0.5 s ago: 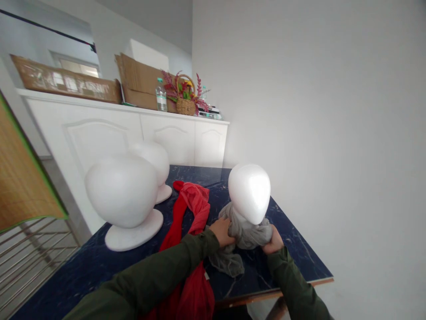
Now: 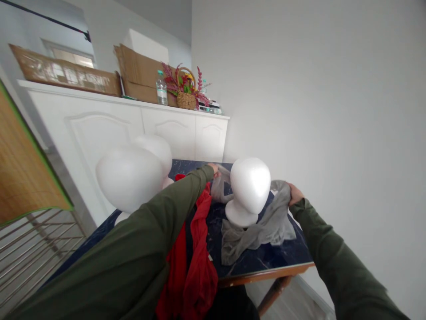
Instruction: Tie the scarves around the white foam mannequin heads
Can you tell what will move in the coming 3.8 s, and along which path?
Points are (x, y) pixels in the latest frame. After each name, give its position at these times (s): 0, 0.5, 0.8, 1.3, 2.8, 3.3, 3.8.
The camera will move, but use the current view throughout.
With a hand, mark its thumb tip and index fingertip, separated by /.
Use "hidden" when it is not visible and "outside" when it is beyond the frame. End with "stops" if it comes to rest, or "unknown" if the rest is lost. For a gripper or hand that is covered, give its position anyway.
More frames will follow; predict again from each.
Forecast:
white foam mannequin head: (250, 188) (250, 188) (250, 188) (250, 188) hidden (43, 253) (43, 253)
grey scarf: (265, 228) (274, 200) (193, 210) (187, 222) stops

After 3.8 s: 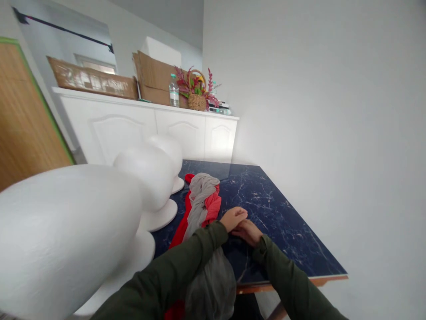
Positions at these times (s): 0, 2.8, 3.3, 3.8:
white foam mannequin head: (67, 242) (70, 254) (246, 180) (248, 184)

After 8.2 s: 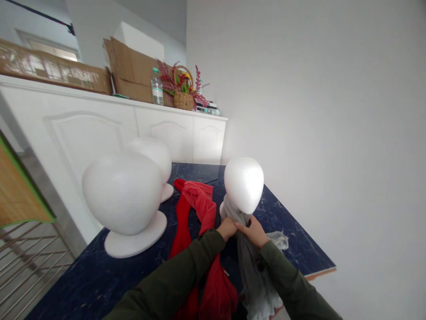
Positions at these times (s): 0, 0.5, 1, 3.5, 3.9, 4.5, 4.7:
white foam mannequin head: (244, 186) (244, 186) (244, 186) (266, 169) stops
grey scarf: (246, 240) (246, 243) (251, 239) (261, 204) (270, 210) stops
left hand: (245, 223)/(247, 216) (247, 222)/(248, 219) (231, 213)/(234, 210) (253, 199)/(245, 189) (228, 245)/(228, 242) (147, 225)/(132, 206) (147, 226)/(130, 209)
right hand: (238, 224)/(242, 217) (240, 229)/(242, 227) (263, 215)/(261, 218) (269, 192)/(267, 189) unknown

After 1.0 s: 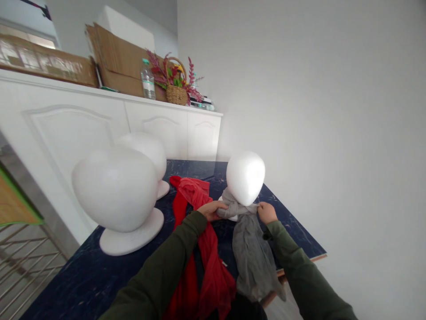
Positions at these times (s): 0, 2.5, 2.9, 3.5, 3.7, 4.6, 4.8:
white foam mannequin head: (245, 180) (261, 165) (264, 164) stops
white foam mannequin head: (117, 194) (117, 194) (117, 194) (120, 195) (114, 192) (241, 192) (238, 191)
grey scarf: (248, 231) (257, 198) (266, 203) stops
left hand: (228, 208)/(231, 204) (249, 193)/(241, 185) (225, 238)/(226, 235) (143, 223)/(126, 205) (143, 224)/(125, 207) (231, 221)/(225, 200) (208, 218)/(197, 209)
right hand: (259, 208)/(257, 212) (264, 186)/(262, 184) unknown

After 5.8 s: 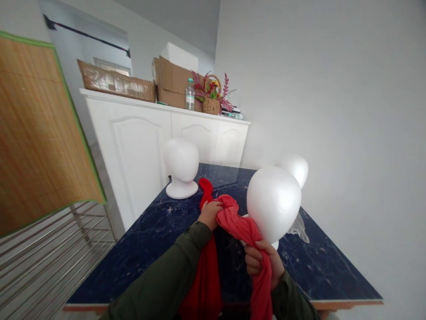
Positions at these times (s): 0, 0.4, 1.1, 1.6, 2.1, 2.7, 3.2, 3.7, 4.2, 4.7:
coral pink scarf: (245, 229) (246, 226) (292, 244) (266, 160) (252, 244) (258, 250) (255, 248) (255, 249) (253, 240) (263, 241)
left hand: (223, 215)/(225, 212) (210, 207)/(208, 206) unknown
right hand: (256, 242)/(261, 258) (290, 250)/(303, 277) (321, 227)/(322, 247) (295, 158)/(294, 161) (278, 229)/(278, 220) (270, 246)/(266, 240) (252, 263)/(250, 241) (261, 256)/(255, 246) (271, 238)/(271, 242) (281, 240)/(276, 232)

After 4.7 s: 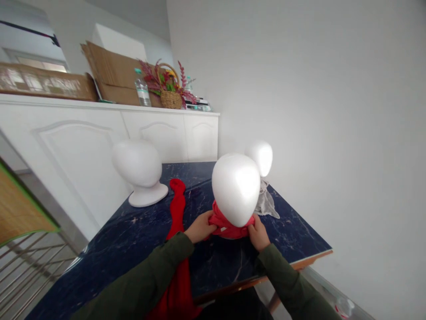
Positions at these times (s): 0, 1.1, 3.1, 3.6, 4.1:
white foam mannequin head: (236, 191) (280, 175) stops
white foam mannequin head: (138, 168) (138, 168) (208, 200) stops
coral pink scarf: (230, 229) (268, 207) stops
bright red scarf: (177, 224) (178, 234) (230, 313) outside (181, 212)
left hand: (216, 225)/(222, 218) (186, 220)/(177, 213) (215, 233)/(209, 211) outside/(221, 311) (82, 197)/(97, 214)
right hand: (250, 224)/(246, 217) (283, 222)/(294, 211) outside outside (258, 193)/(249, 178)

